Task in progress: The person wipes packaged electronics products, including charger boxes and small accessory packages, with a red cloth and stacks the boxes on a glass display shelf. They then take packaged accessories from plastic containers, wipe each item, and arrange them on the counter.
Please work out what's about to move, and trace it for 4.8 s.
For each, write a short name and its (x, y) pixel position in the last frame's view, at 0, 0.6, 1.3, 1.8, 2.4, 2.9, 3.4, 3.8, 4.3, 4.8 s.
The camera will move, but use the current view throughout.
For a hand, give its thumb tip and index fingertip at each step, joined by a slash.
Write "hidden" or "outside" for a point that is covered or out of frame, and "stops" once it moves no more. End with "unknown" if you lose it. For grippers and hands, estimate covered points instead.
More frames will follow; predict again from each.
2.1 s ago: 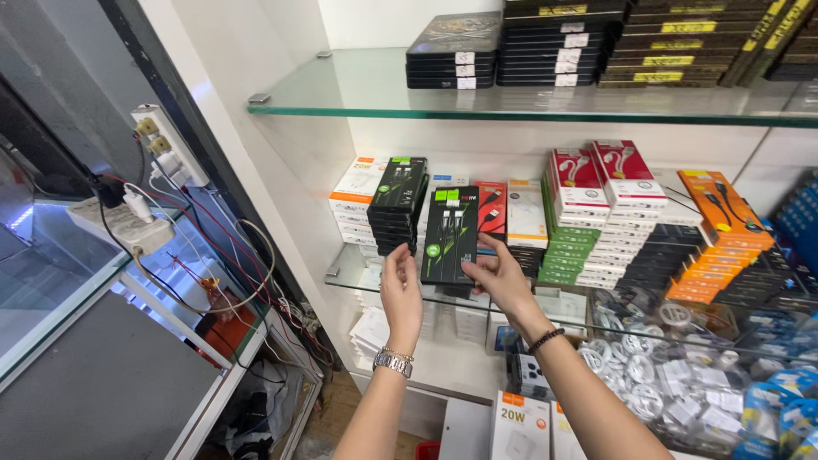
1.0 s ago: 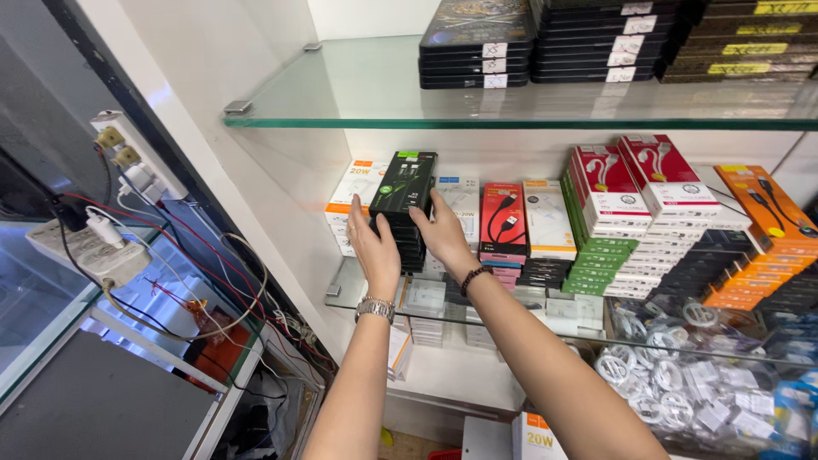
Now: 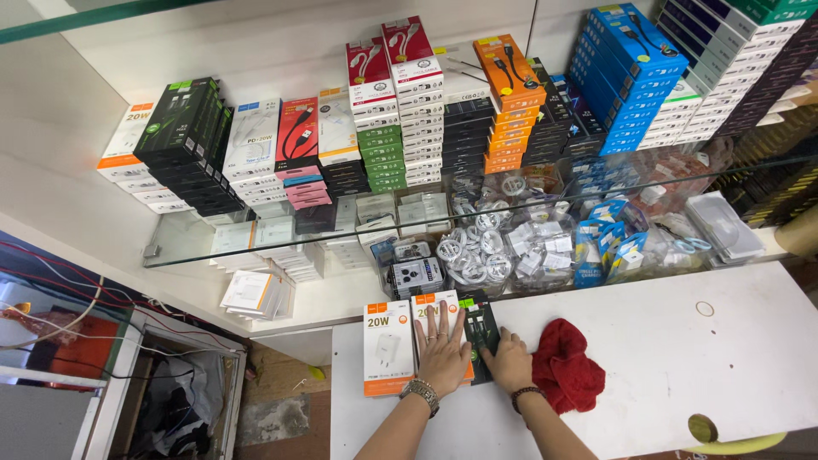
black and green cable box: (481, 335) (485, 312) (490, 347) (488, 314) (432, 276) (440, 301) (298, 196) (198, 106) (210, 112) (174, 110)
red cloth: (567, 365) (553, 375) (513, 278) (523, 270) (496, 341) (503, 318) hidden hidden hidden hidden
left hand: (470, 344)/(461, 309) (477, 294)/(477, 281) (484, 304)/(487, 306) (480, 279)/(478, 272) (411, 250)/(409, 245) (413, 269)/(407, 265) (258, 195)/(261, 187) (176, 152)/(163, 146) (194, 146)/(186, 136) (265, 229)/(240, 215)
right hand: (480, 344)/(504, 320) (526, 341)/(537, 317) (504, 267)/(512, 251) (538, 247)/(515, 249) (487, 304)/(471, 303) (495, 306)/(507, 291) (335, 221)/(337, 191) (229, 120)/(247, 110) (235, 123)/(246, 114) (318, 196)/(304, 203)

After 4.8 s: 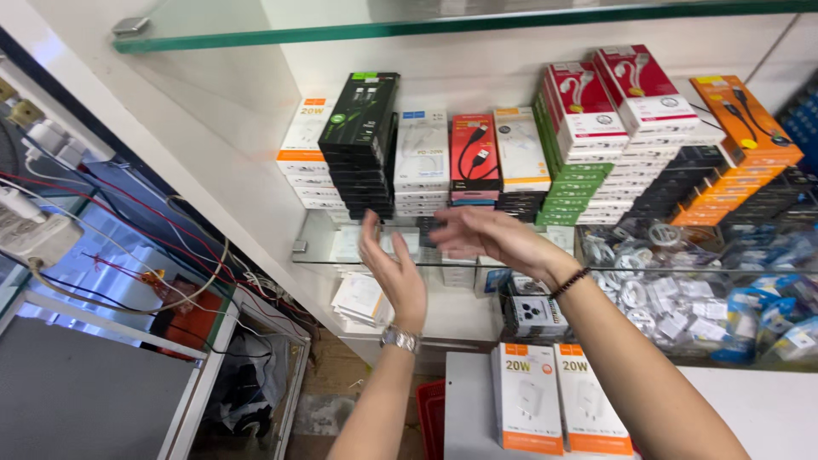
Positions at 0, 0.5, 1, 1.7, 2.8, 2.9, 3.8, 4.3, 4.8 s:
red cloth: hidden (621, 408) (562, 355) (521, 306) (531, 355) (531, 366) hidden hidden hidden
white and orange 20W charger box: (529, 397) (515, 389) (520, 359) (534, 362) (451, 330) (444, 329) (282, 106) (301, 109) (298, 111)
left hand: (397, 236)/(373, 217) (513, 364)/(486, 339) (470, 318)/(466, 315) (529, 342)/(513, 323) (405, 290)/(406, 290) (410, 282)/(403, 282) (272, 133)/(282, 133) (301, 160)/(284, 153) (366, 157)/(339, 123)
right hand: (467, 214)/(440, 216) (619, 412)/(621, 359) (563, 367)/(568, 325) (525, 300)/(527, 280) (518, 373)/(525, 331) (493, 342)/(499, 310) (315, 170)/(294, 129) (320, 153)/(317, 138) (379, 109)/(402, 90)

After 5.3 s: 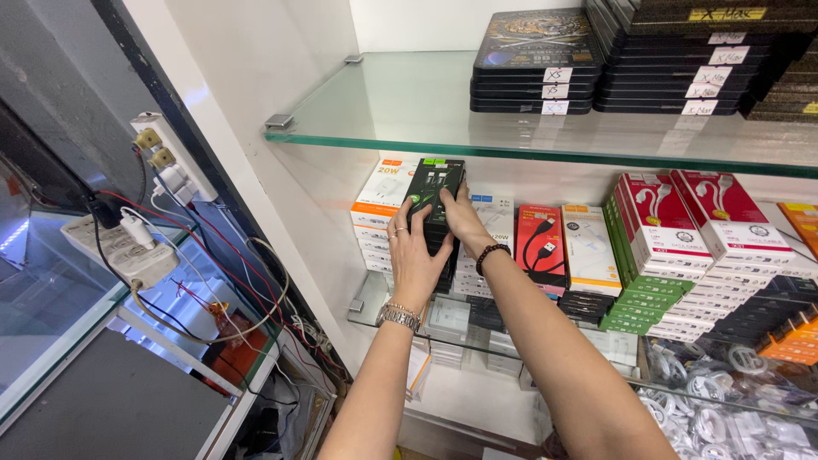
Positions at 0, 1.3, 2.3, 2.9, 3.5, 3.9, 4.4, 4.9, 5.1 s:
white and orange 20W charger box: hidden outside outside (609, 433) (543, 397) (426, 239) (381, 172) stops
left hand: (452, 236)/(426, 205) outside/(601, 447) outside (585, 414)/(572, 399) (527, 372)/(495, 332) (397, 269)/(385, 255) (353, 196)/(348, 193) (398, 206)/(396, 184) (398, 214)/(396, 188)
right hand: (443, 187)/(454, 176) outside (765, 447)/(725, 427) outside/(677, 441) (568, 419)/(557, 385) (432, 260)/(444, 237) (386, 231)/(389, 192) (417, 233)/(413, 202) (421, 231)/(415, 203)

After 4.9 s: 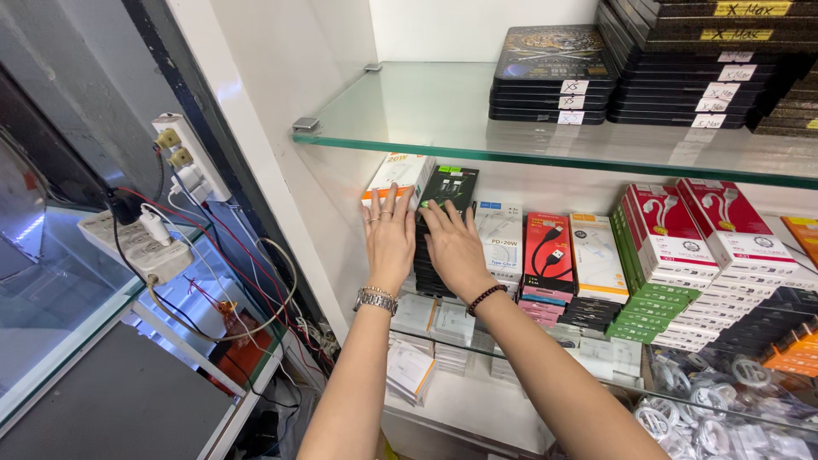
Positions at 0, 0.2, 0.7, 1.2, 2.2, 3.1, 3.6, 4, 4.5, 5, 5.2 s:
white and orange 20W charger box: outside outside outside outside outside outside (595, 455) (566, 421) (565, 429) (450, 226) (397, 171)
left hand: (408, 212)/(406, 190) (407, 219)/(406, 194) (439, 269)/(406, 241) (531, 382)/(505, 346) (551, 432)/(567, 441) (624, 452)/(599, 434) (547, 394)/(537, 387) (531, 396)/(526, 396) (543, 403)/(517, 369) (408, 268)/(392, 243) (398, 231)/(368, 199)
right hand: (426, 239)/(423, 208) (430, 237)/(425, 209) (441, 227)/(466, 200) (573, 377)/(557, 377) outside (687, 429)/(633, 424) (643, 457)/(613, 443) outside/(610, 445) outside/(621, 443) (458, 241)/(471, 226) (417, 173)/(435, 161)

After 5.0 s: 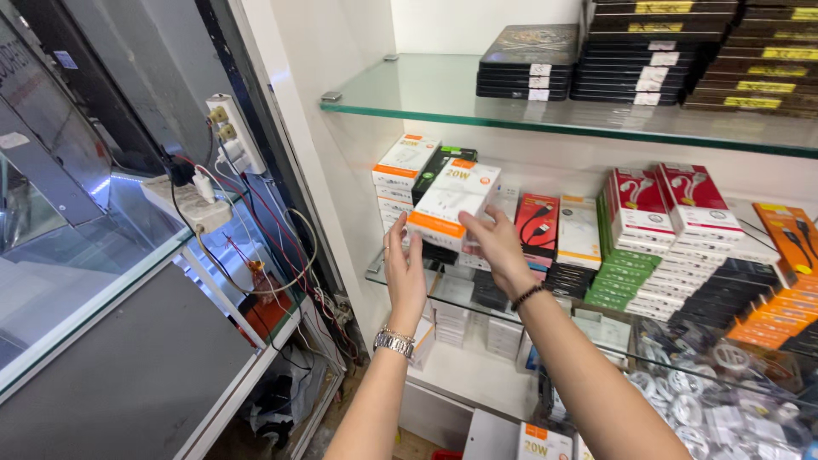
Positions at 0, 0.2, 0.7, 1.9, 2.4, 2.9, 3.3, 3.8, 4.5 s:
red cloth: hidden hidden hidden outside outside (664, 444) (669, 451) outside outside
white and orange 20W charger box: (454, 199) (412, 151) (409, 145) stops
white and orange 20W charger box: hidden hidden hidden outside (612, 437) outside outside (603, 425) (555, 408)
left hand: (415, 235)/(403, 215) (409, 205)/(385, 175) (411, 209)/(403, 165) (580, 449)/(572, 443) (564, 406)/(597, 427) outside/(634, 443) outside/(621, 436) (574, 383)/(560, 368) (518, 364)/(522, 364)
right hand: (463, 218)/(477, 208) (430, 156)/(449, 148) (412, 181)/(425, 155) outside outside (650, 415)/(646, 393) (652, 410)/(632, 407) (630, 422)/(588, 411) outside

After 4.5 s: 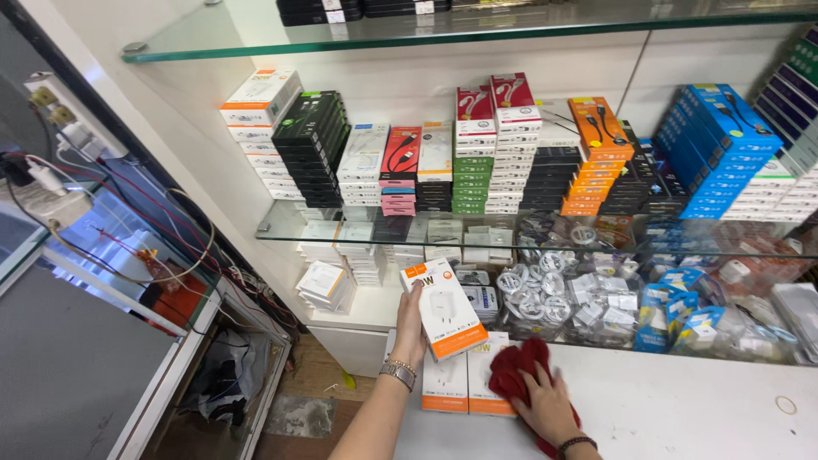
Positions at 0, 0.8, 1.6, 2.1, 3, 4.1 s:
red cloth: (524, 378) hidden hidden (525, 400) (558, 403) (556, 343)
white and orange 20W charger box: (444, 308) (323, 132) (249, 75) (257, 80) stops
white and orange 20W charger box: (486, 376) (486, 376) (486, 376) (486, 376) (514, 377) (531, 334)
left hand: (417, 283)/(426, 284) (294, 162)/(284, 146) (291, 154)/(264, 114) (434, 278)/(434, 271) (508, 373)/(469, 350) (517, 345)/(506, 319)
right hand: (519, 387)/(522, 358) (338, 152)/(364, 148) (280, 119)/(293, 98) (453, 259)/(446, 261) (535, 407)/(545, 373) (546, 297)/(539, 308)

